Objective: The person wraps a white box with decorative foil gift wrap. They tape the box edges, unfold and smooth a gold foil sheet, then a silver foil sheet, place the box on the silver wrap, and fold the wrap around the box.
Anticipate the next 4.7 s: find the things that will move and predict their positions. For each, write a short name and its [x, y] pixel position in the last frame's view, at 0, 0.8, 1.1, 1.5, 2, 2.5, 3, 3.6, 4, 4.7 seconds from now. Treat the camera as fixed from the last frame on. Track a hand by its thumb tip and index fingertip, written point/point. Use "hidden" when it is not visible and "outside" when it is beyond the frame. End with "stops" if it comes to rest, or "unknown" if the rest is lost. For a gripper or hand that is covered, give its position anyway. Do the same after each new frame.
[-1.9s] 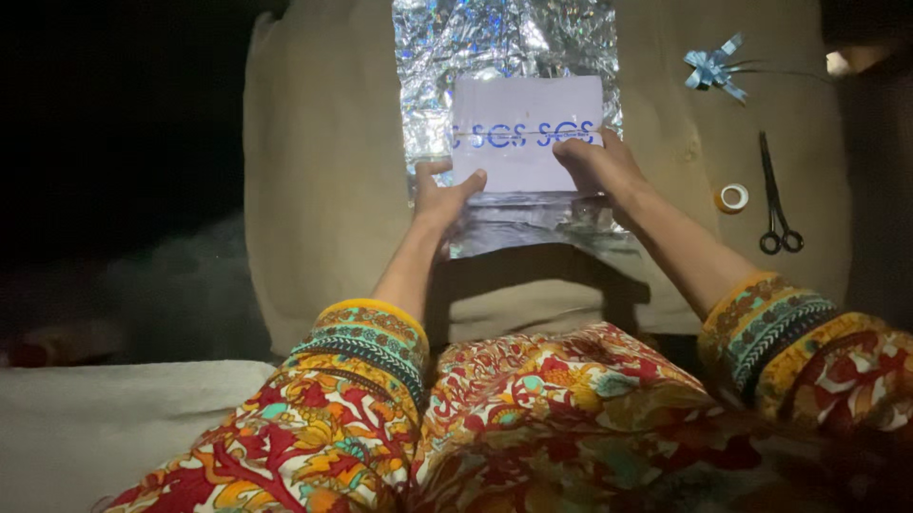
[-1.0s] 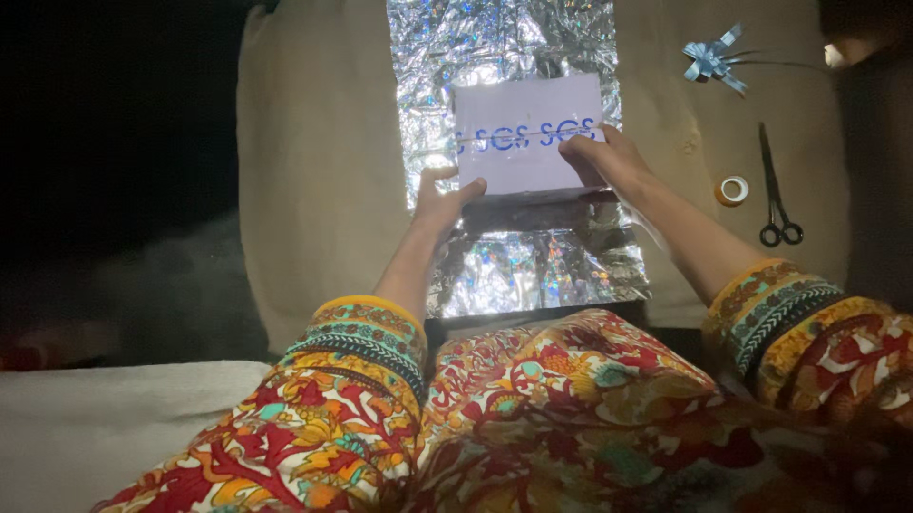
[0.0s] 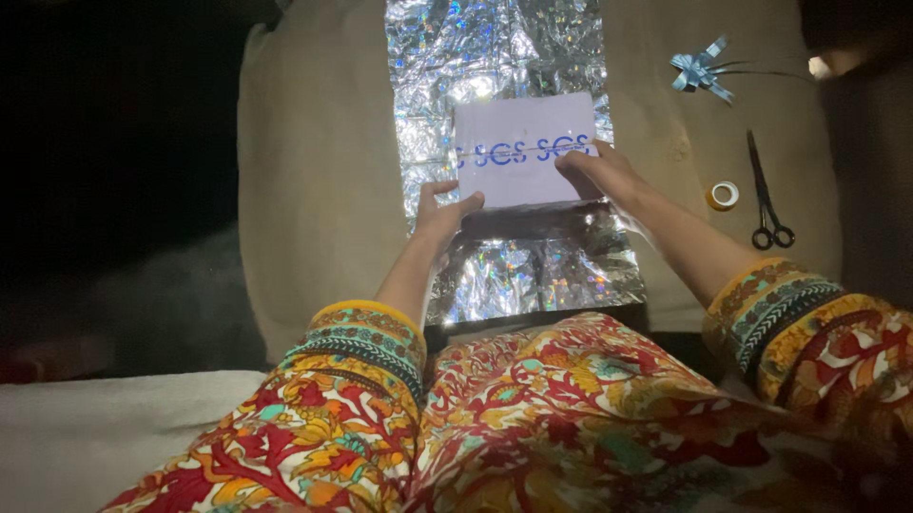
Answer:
white box with blue lettering: [525, 154] [500, 182] stops
silver and gold foil sheet: [511, 143] [511, 143] [484, 171] [490, 190] [484, 170] [465, 147] [475, 140] [484, 144] stops
left hand: [481, 198]/[454, 185] [445, 256]/[393, 239] [416, 276]/[375, 286] [400, 256]/[401, 272] [397, 239]/[402, 237] [399, 218]/[397, 221] [407, 186]/[392, 169] [423, 191]/[424, 196] [433, 210]/[430, 210] [431, 212]/[421, 214]
right hand: [559, 161]/[559, 150] [595, 264]/[617, 244] [580, 256]/[598, 254] [574, 236]/[578, 241] [584, 216]/[586, 220] [585, 196]/[582, 200] [592, 170]/[595, 174] [604, 174]/[594, 167] [600, 183]/[588, 184] [598, 185]/[601, 188]

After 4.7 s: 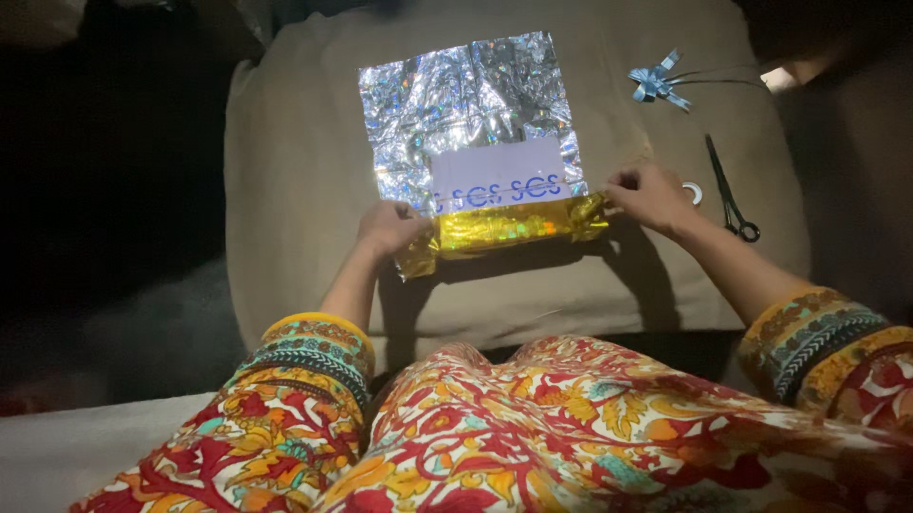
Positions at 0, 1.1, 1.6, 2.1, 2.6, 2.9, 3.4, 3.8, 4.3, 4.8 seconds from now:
white box with blue lettering: [498, 181] [498, 181] [498, 181] [498, 181] [501, 210] [499, 214] [507, 218] [512, 231] [524, 252] [508, 259]
silver and gold foil sheet: [475, 145] [480, 156] [479, 161] [479, 159] [482, 153] [484, 155] [483, 158] [482, 157] [486, 168] [485, 181]
left hand: [429, 226]/[418, 229] [416, 268]/[415, 266] [394, 264]/[395, 273] [437, 207]/[423, 193] [488, 233]/[485, 189] [486, 235]/[481, 196] [488, 237]/[482, 195] [492, 239]/[485, 190] [484, 243]/[480, 198] [475, 255]/[478, 185]
right hand: [603, 191]/[605, 193] [582, 206]/[586, 202] [580, 208]/[588, 204] [582, 207]/[589, 201] [582, 202]/[583, 194] [580, 204]/[588, 204] [629, 245]/[631, 236] [640, 227]/[640, 230] [639, 241]/[645, 227] [564, 208]/[547, 175]

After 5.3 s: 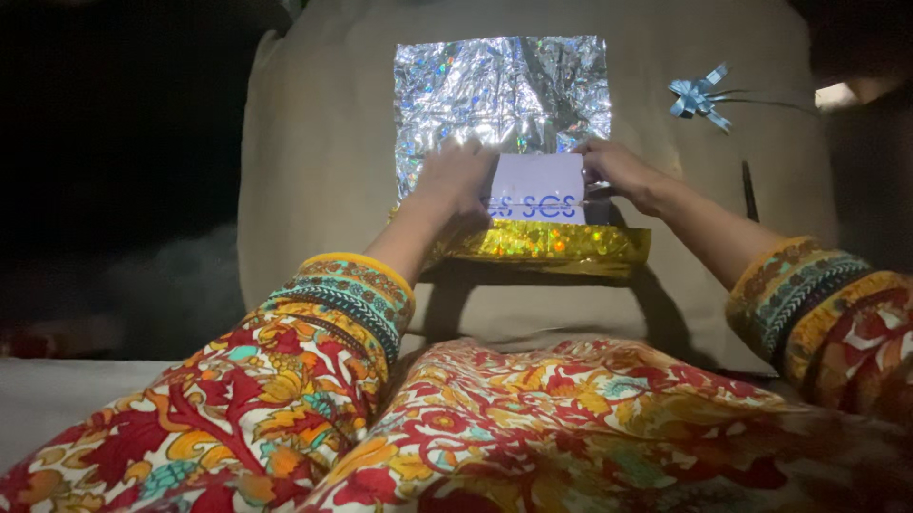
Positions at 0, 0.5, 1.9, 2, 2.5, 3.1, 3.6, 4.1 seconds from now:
white box with blue lettering: [525, 192] [529, 195] [523, 224] [523, 222] [518, 206] [512, 192] [520, 187] [518, 183]
silver and gold foil sheet: [506, 154] [515, 154] [512, 173] [514, 171] [508, 165] [502, 179] [501, 173] [501, 168]
left hand: [485, 222]/[500, 151] [487, 228]/[471, 168] [477, 254]/[468, 170] [477, 253]/[468, 171] [481, 240]/[445, 151] [475, 221]/[432, 146] [484, 219]/[447, 158] [486, 211]/[449, 154]
right hand: [577, 162]/[568, 164] [588, 147]/[578, 175] [604, 105]/[612, 109] [610, 99]/[604, 101] [588, 113]/[596, 110] [575, 160]/[584, 140] [516, 120]/[524, 101] [552, 110]/[547, 94]

